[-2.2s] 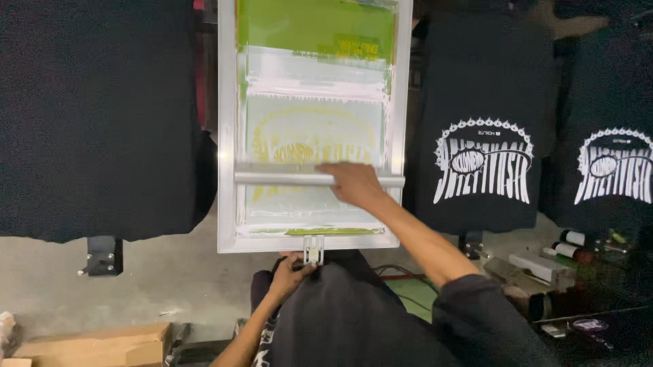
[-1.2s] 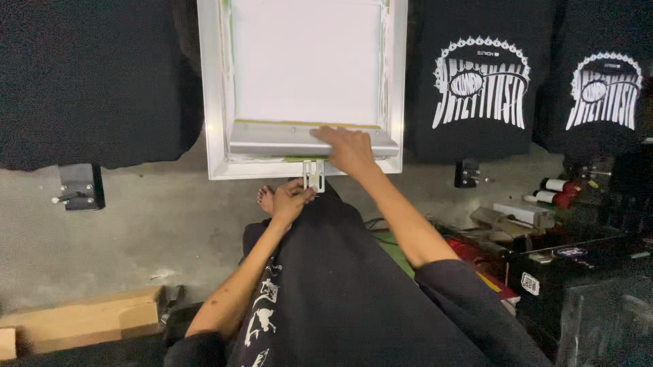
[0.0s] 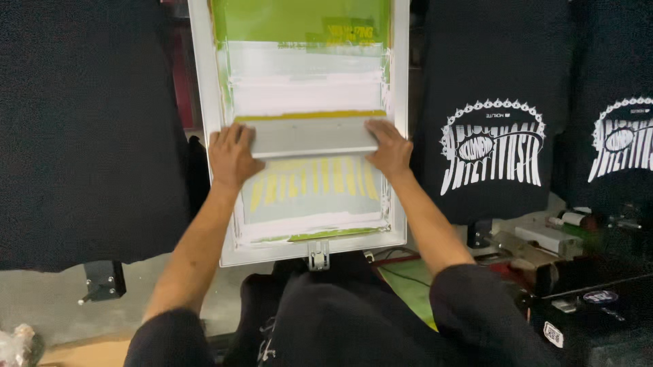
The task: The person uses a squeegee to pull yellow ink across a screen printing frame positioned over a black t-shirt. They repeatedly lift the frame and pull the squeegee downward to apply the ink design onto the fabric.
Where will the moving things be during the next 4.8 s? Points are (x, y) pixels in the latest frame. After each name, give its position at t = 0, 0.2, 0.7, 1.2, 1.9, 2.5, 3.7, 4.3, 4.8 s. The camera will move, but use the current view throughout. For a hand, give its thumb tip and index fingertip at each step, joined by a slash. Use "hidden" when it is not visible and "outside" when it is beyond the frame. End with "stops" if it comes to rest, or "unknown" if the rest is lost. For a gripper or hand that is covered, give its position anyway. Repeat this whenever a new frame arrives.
metal squeegee with yellow blade: (310, 136) (312, 92) (315, 221) (313, 238) (312, 97) (313, 222) (316, 80) (320, 178) (318, 236)
left hand: (257, 157)/(251, 135) (243, 106)/(240, 92) (261, 240)/(254, 222) (256, 258)/(250, 240) (245, 111)/(243, 85) (263, 242)/(254, 220) (244, 97)/(245, 74) (259, 191)/(253, 172) (267, 259)/(259, 238)
right hand: (369, 149)/(366, 126) (375, 101)/(372, 91) (378, 229)/(369, 209) (382, 251)/(365, 234) (364, 108)/(370, 88) (376, 226)/(371, 209) (373, 90)/(376, 73) (389, 188)/(376, 169) (382, 248)/(370, 224)

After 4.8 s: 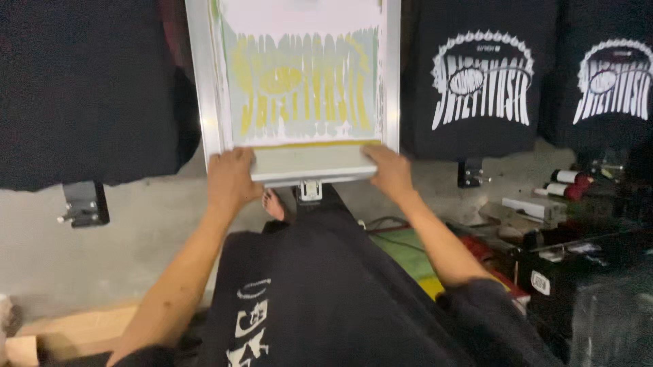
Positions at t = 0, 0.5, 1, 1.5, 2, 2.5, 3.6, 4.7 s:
metal squeegee with yellow blade: (311, 162) (308, 146) (308, 21) (312, 145) (311, 175) (309, 172) (311, 156) (306, 76)
left hand: (260, 184)/(251, 162) (260, 178)/(252, 146) (232, 32)/(232, 17) (261, 161)/(250, 146) (261, 197)/(252, 175) (262, 193)/(254, 172) (260, 180)/(252, 156) (258, 98)/(245, 72)
right hand: (376, 178)/(364, 151) (358, 150)/(359, 134) (362, 33)/(369, 24) (372, 156)/(367, 138) (374, 187)/(358, 164) (366, 176)/(359, 160) (374, 166)/(361, 148) (361, 82)/(361, 62)

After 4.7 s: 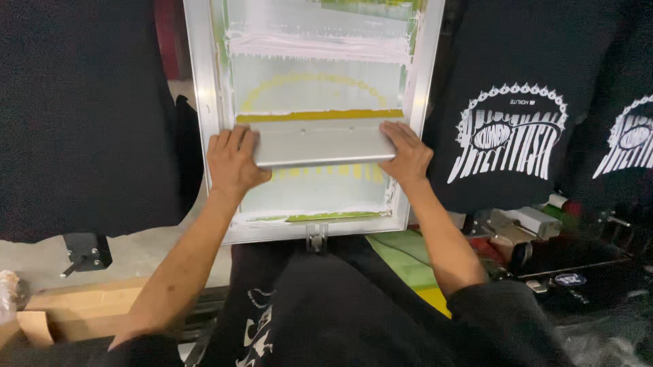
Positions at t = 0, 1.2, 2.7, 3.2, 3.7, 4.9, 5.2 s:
aluminium screen printing frame: (314, 92) (310, 89) (251, 67) (252, 77) (252, 78) (258, 55) (260, 52)
metal squeegee with yellow blade: (320, 141) (320, 215) (262, 212) (260, 202) (261, 195) (247, 9) (249, 65)
left hand: (266, 162)/(254, 138) (216, 191)/(205, 188) (107, 182)/(126, 184) (125, 179)/(128, 172) (134, 172)/(124, 165) (262, 244)/(266, 238) (263, 240)/(262, 233)
right hand: (378, 147)/(381, 129) (380, 218)/(393, 209) (330, 220)/(349, 204) (326, 209)/(341, 198) (320, 205)/(338, 190) (288, 24)/outside (285, 86)/(264, 59)

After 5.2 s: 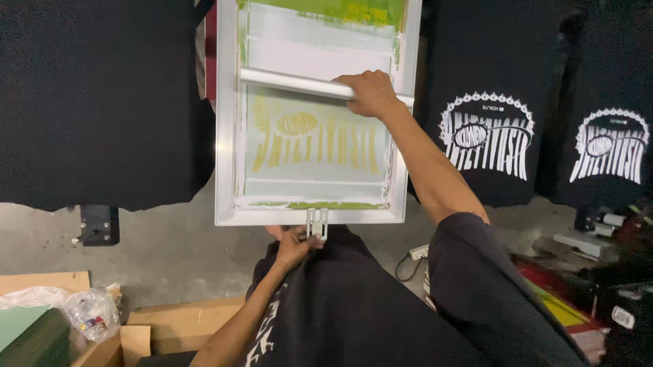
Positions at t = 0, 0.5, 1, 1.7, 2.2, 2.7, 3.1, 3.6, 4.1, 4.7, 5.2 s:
metal squeegee with yellow blade: (324, 88) (315, 199) (312, 201) (321, 66) (317, 200) (327, 70) (320, 202) (317, 200) (317, 194) (319, 101) (321, 65)
left hand: (318, 236)/(316, 231) (320, 240)/(309, 229) (260, 219)/(267, 195) (255, 70)/(259, 59) (266, 220)/(266, 197) (273, 78)/(264, 59) (264, 219)/(263, 197) (264, 216)/(258, 195) (266, 211)/(255, 190) (268, 124)/(261, 98) (260, 80)/(257, 56)
right hand: (350, 103)/(336, 83) (344, 217)/(325, 193) (370, 223)/(359, 202) (376, 79)/(375, 63) (365, 207)/(363, 190) (383, 84)/(389, 68) (377, 220)/(367, 197) (379, 219)/(368, 197) (379, 209)/(367, 190) (369, 113)/(372, 95) (383, 87)/(375, 62)

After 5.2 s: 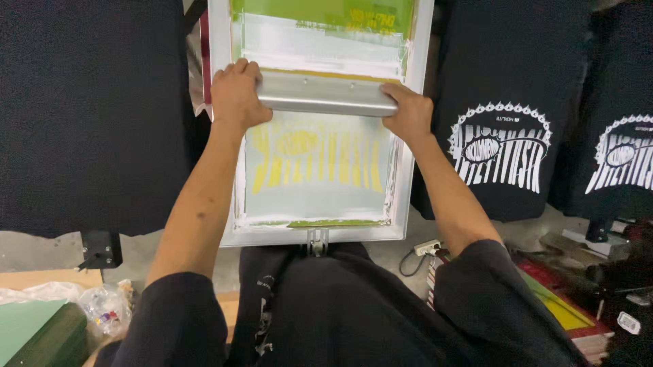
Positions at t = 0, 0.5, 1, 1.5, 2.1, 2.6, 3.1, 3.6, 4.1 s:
metal squeegee with yellow blade: (324, 94) (320, 231) (318, 227) (323, 163) (326, 198) (319, 223) (318, 222) (318, 206) (328, 94)
left hand: (260, 111)/(256, 87) (276, 264)/(264, 230) (264, 245)/(255, 223) (275, 178)/(264, 163) (265, 218)/(256, 195) (262, 241)/(256, 221) (265, 241)/(255, 220) (269, 226)/(257, 207) (257, 102)/(257, 78)
right hand: (390, 114)/(382, 89) (378, 248)/(369, 225) (384, 245)/(372, 224) (376, 172)/(377, 155) (389, 214)/(380, 192) (378, 238)/(373, 217) (371, 227)/(368, 217) (370, 211)/(368, 196) (386, 109)/(390, 94)

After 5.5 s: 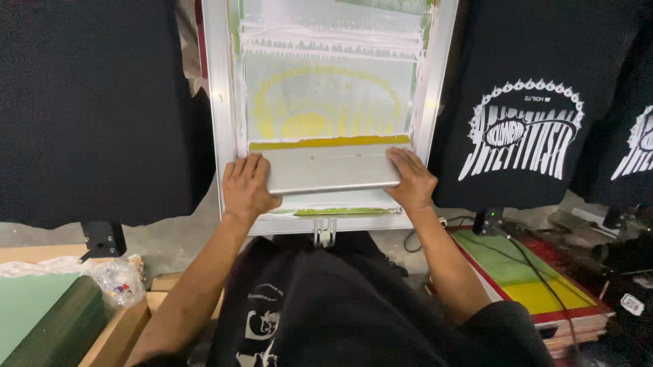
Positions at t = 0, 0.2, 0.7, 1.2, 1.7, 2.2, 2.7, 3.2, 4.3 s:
aluminium screen printing frame: (329, 82) (329, 82) (329, 82) (329, 82) (329, 82) (329, 82) (329, 82) (329, 82) (187, 92)
metal squeegee with yellow blade: (331, 166) (334, 106) (339, 60) (327, 208) (325, 220) (325, 191) (342, 63) (331, 214) (247, 297)
left hand: (276, 188)/(264, 169) (272, 127)/(261, 105) (264, 77)/(260, 51) (260, 233)/(262, 207) (272, 241)/(263, 221) (277, 216)/(265, 191) (256, 75)/(259, 41) (271, 242)/(267, 215) (59, 284)/(96, 276)
right hand: (387, 173)/(387, 154) (394, 120)/(398, 96) (416, 85)/(404, 52) (397, 224)/(384, 203) (387, 232)/(380, 211) (381, 200)/(381, 183) (406, 87)/(414, 70) (391, 228)/(388, 206) (340, 267)/(344, 266)

